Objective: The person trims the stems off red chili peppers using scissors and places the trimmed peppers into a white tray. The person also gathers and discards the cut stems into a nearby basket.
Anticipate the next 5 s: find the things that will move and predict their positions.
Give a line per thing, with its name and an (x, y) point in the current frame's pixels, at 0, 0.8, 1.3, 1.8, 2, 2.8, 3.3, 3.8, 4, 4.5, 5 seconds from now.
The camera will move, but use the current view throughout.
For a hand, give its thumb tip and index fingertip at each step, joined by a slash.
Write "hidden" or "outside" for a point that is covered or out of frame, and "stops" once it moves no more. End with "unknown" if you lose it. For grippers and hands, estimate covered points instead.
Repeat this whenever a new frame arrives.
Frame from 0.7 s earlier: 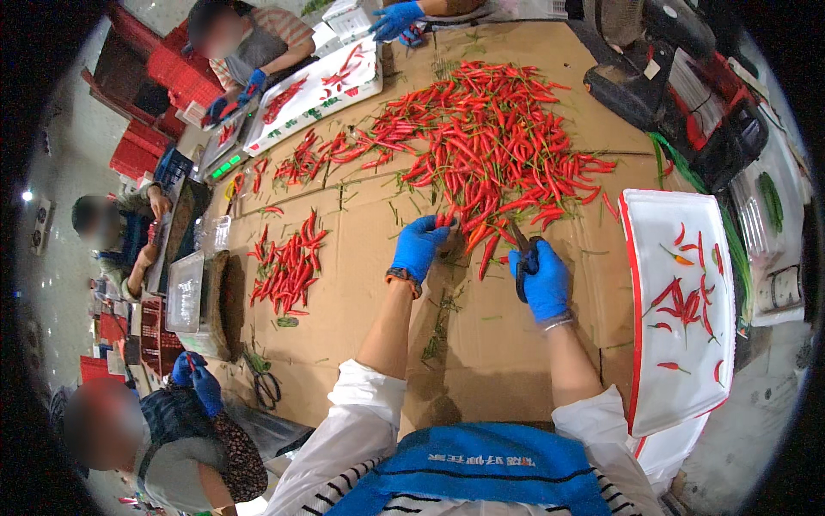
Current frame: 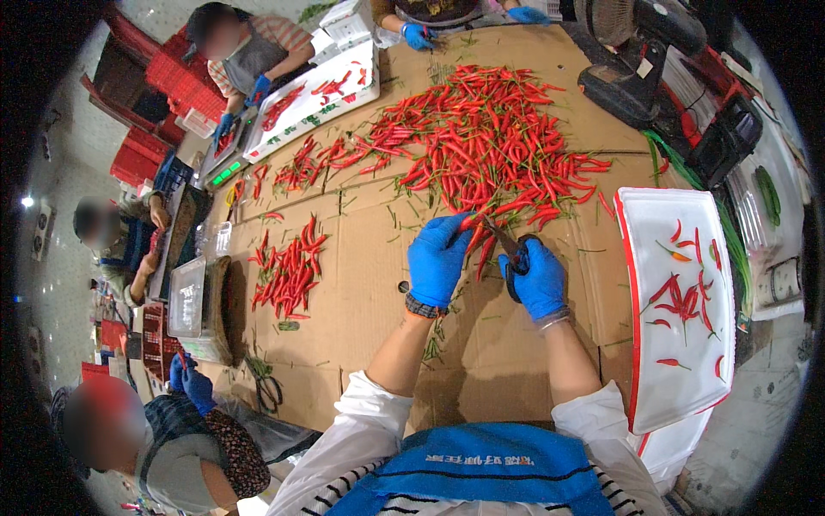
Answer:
black-handled scissors: (512, 250) (517, 250) (516, 253) (522, 251) (521, 252) (514, 252) (529, 254) stops
red chili pepper: hidden hidden hidden hidden hidden (467, 223) (433, 222) hidden hidden hidden hidden
small red chili pepper: hidden hidden hidden hidden hidden hidden hidden hidden (464, 197) (323, 227) (323, 227)
long red chili pepper: hidden hidden hidden hidden hidden hidden hidden hidden hidden (465, 221) (450, 216)
left hand: (468, 234)/(466, 217) (455, 231)/(457, 215) (461, 242)/(470, 226) (437, 232)/(432, 217) (477, 227)/(473, 208) (455, 210)/(465, 211) (419, 208)/(433, 203) (475, 215)/(480, 196) (470, 207)/(466, 198) (479, 235)/(474, 225) (461, 221)/(461, 215)

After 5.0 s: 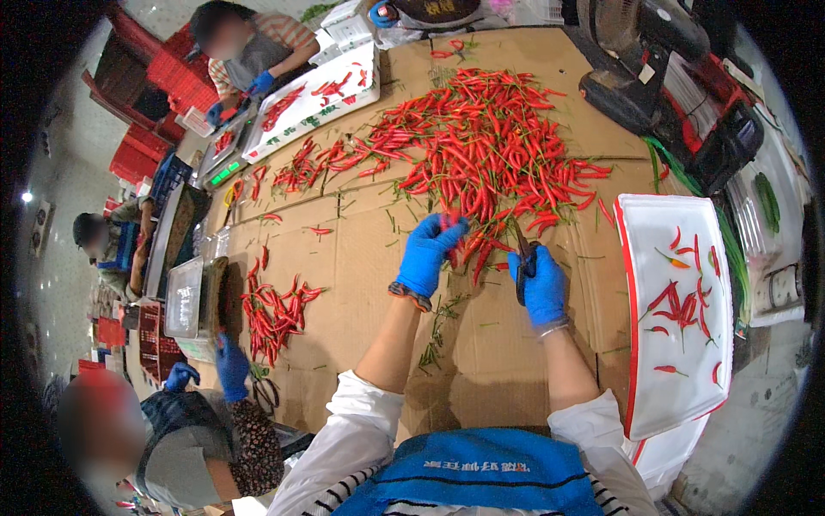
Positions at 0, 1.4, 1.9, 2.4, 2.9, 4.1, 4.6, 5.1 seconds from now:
long red chili pepper: (449, 222) (465, 257) (479, 265) (377, 267) (310, 268) stops
left hand: (460, 227)/(460, 221) (463, 214)/(475, 201) (476, 219)/(488, 210) (308, 254)/(333, 253) (470, 261)/(464, 254) (443, 245)/(447, 234) (467, 227)/(471, 214) (452, 222)/(460, 212)

